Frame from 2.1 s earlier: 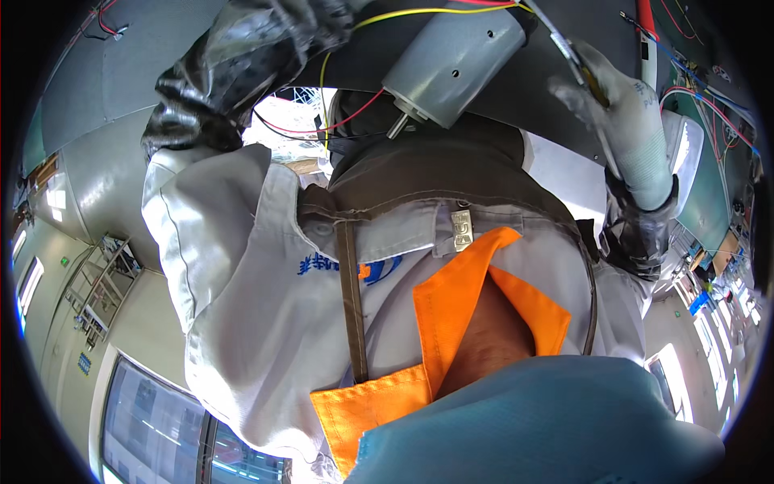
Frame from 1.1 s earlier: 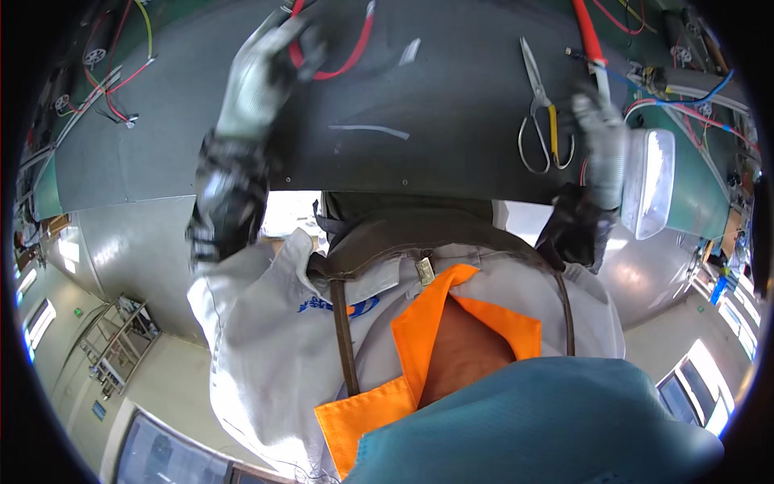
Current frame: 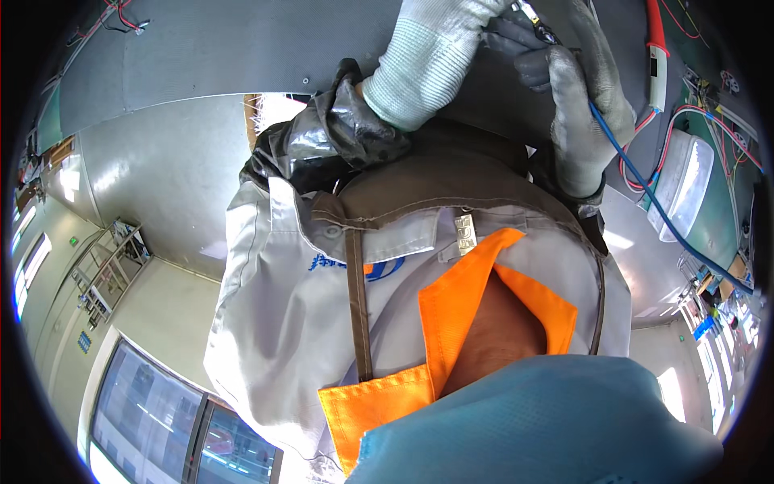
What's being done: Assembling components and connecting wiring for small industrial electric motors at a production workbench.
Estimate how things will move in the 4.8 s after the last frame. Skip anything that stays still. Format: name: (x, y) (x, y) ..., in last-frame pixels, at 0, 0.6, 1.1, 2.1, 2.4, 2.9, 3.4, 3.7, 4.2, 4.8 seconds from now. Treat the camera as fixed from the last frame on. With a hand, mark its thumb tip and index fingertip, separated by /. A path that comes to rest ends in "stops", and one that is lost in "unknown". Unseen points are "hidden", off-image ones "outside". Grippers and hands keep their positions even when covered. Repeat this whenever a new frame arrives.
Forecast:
grey cylindrical motor with wires: hidden hidden hidden hidden hidden hidden outside (438, 13) (433, 16) outside
red and white test probe: (657, 48) (659, 37) outside (675, 78) stops
blue test cable with clip: (595, 111) (569, 35) (555, 28) (637, 34) (659, 39) stops
left hand: outside outside outside outside outside (297, 105)/(310, 78) outside outside/(390, 13) outside outside
right hand: (544, 55)/(571, 9) (651, 59)/(660, 47) outside (606, 93)/(607, 52) (613, 19)/(612, 7) unknown

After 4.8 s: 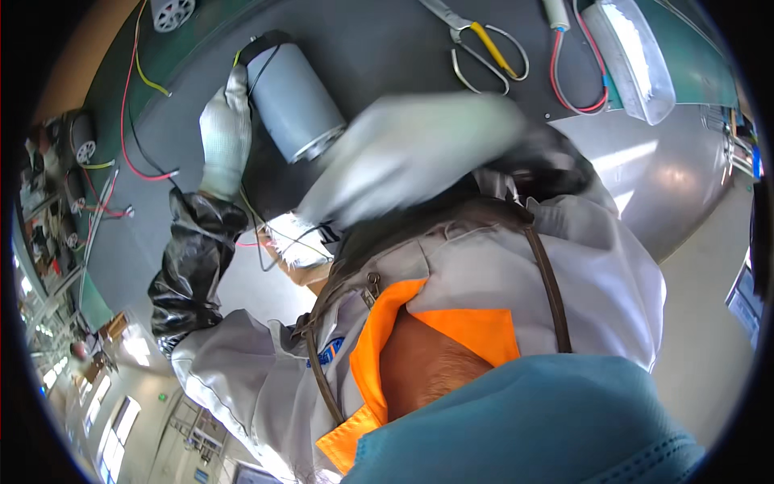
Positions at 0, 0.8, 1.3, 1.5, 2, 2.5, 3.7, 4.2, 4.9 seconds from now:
grey cylindrical motor with wires: (291, 97) (332, 134) (331, 140) (327, 146) (340, 139) (355, 138) (365, 139) (367, 136) (360, 125)
white zip tie: hidden hidden (349, 82) (292, 125) (315, 74) (348, 58) (354, 66) (351, 40) (352, 52)
left hand: (240, 68)/(244, 104) (294, 91)/(285, 100) (269, 90)/(288, 109) (270, 87)/(294, 100) (293, 77)/(299, 78) (316, 69)/(314, 60) (327, 69)/(313, 46) (351, 68)/(341, 64) (335, 60)/(325, 43)
right hand: (371, 217)/(326, 220) (639, 18)/(640, 11) (379, 70)/(364, 54) (349, 104)/(330, 97) (322, 53)/(316, 42) (338, 29)/(329, 4) (390, 4)/(387, 8) outside/(339, 12) (482, 9)/outside

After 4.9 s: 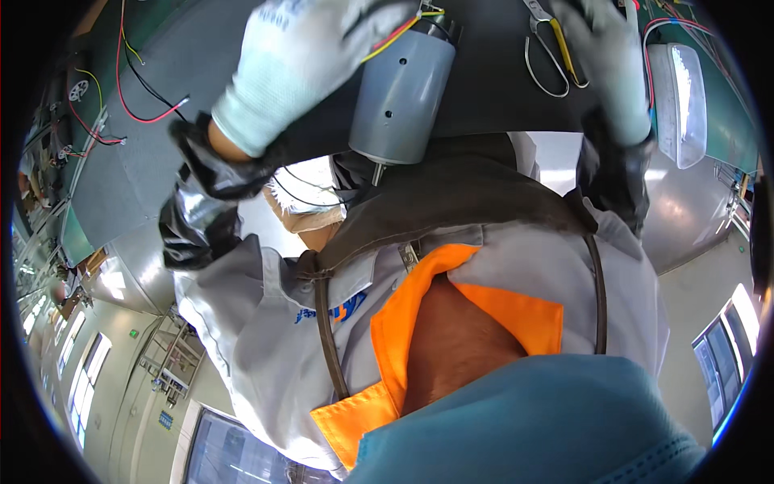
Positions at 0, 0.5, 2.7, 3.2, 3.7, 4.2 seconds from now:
scissors with yellow handle: (544, 27) (561, 80) (544, 19) stops
blue test cable with clip: outside outside (570, 78) (552, 73) (510, 6) (506, 25)
left hand: (399, 16)/outside outside (347, 54)/(366, 42) outside (370, 2)/outside (362, 11)/(401, 2)
right hand: (555, 6)/outside (574, 109)/(572, 66) (477, 81)/(450, 50) (476, 33)/outside (527, 1)/outside outside

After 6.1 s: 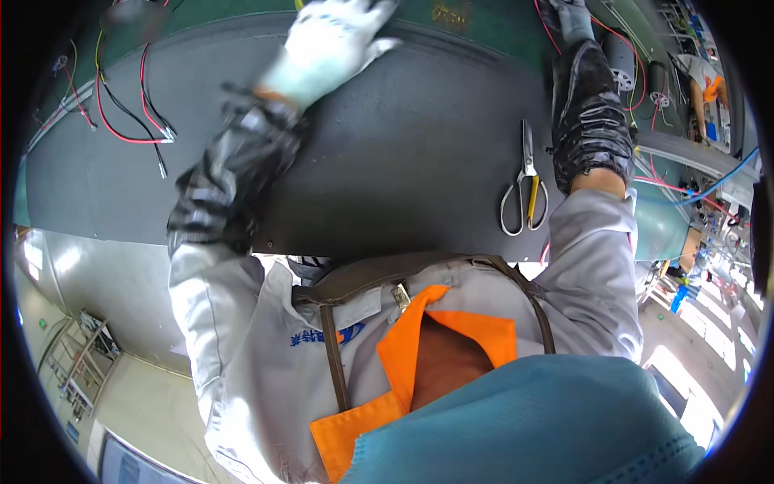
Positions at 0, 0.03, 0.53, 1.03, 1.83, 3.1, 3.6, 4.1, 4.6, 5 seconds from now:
grey cylindrical motor with wires: hidden hidden (425, 134) (406, 148) (369, 184) (395, 204) (390, 230) (381, 243) (397, 236) (402, 236)
white zip tie: hidden hidden hidden hidden hidden hidden (468, 241) (390, 207) (425, 195) (438, 189)
left hand: (407, 30)/outside (410, 32)/(402, 2) (395, 150)/(410, 110) (309, 227)/(339, 234) (316, 130)/(309, 106) (376, 134)/(340, 131) (382, 155)/(370, 168) (366, 174)/(371, 185) (394, 165)/(396, 143) (397, 172)/(404, 151)
right hand: (582, 1)/outside (595, 11)/(581, 3) (445, 184)/(447, 129) (422, 189)/(427, 125) (268, 353)/(253, 339) (610, 173)/(619, 160) (528, 208)/(531, 152) (407, 215)/(419, 191) (450, 192)/(441, 152) (461, 160)/(464, 120)

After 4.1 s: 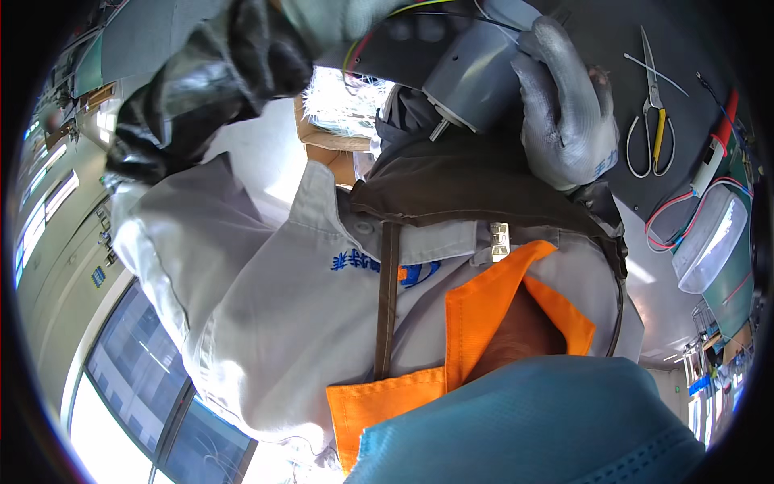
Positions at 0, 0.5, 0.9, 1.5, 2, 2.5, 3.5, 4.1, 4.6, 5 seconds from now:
grey cylindrical motor with wires: (478, 70) (500, 79) (506, 79) (521, 86) (537, 86) (508, 79) (521, 85) (521, 85) (521, 85) (539, 30)
scissors with yellow handle: (653, 105) (653, 105) (653, 105) hidden hidden hidden (630, 145) (643, 139) (654, 124) (654, 100)
white zip tie: (496, 22) (543, 28) (560, 35) (582, 42) (583, 30) (575, 36) (594, 50) (594, 50) (594, 50) hidden
left hand: outside/(475, 16) (507, 3)/outside (511, 12)/outside (557, 9)/outside (550, 21)/outside (537, 28)/(543, 16) outside/(601, 1) outside outside (504, 62)/outside
right hand: (518, 59)/(536, 22) (576, 37)/outside (590, 18)/outside (591, 21)/(577, 1) (628, 19)/(619, 21) (606, 16)/(583, 17) (627, 200)/(643, 163) (646, 172)/(632, 120) (629, 130)/(642, 116) (578, 37)/(568, 33)

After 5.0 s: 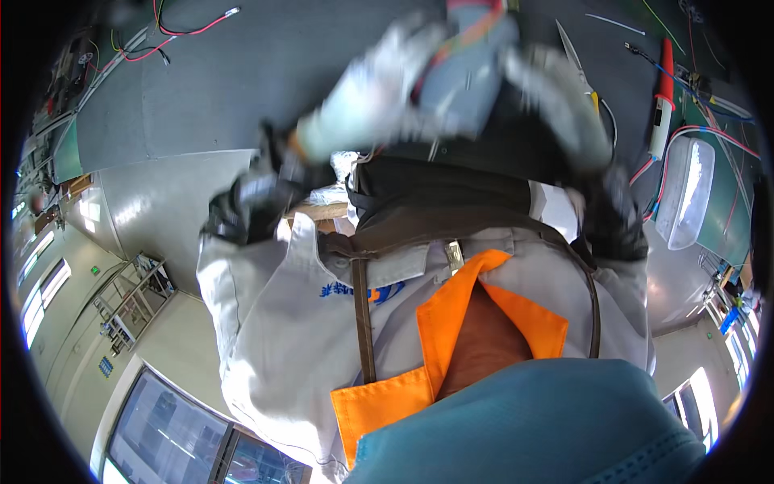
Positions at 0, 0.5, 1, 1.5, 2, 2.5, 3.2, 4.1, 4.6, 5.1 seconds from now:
grey cylindrical motor with wires: (466, 70) hidden hidden hidden hidden hidden outside hidden hidden hidden
red and white test probe: (664, 97) (664, 97) (664, 97) (664, 97) (664, 97) (657, 70) outside (668, 108) stops
blue test cable with clip: (665, 71) (665, 71) (545, 147) (576, 134) (569, 127) (550, 114) (532, 109) (669, 10) (669, 10) hidden
left hand: (445, 107)/(444, 24) (348, 55)/(368, 41) (429, 70)/(448, 75) (498, 20)/(521, 32) (496, 39)/(515, 42) (461, 55)/(476, 49) (462, 75)/(479, 56) (228, 83)/(203, 47) outside (396, 43)/(404, 40)
right hand: (503, 62)/(496, 60) (673, 102)/(672, 90) (500, 144)/(489, 130) (547, 94)/(562, 49) (527, 83)/(549, 38) (648, 88)/(659, 74) (607, 18)/(608, 2) outside outside (475, 137)/(464, 62)

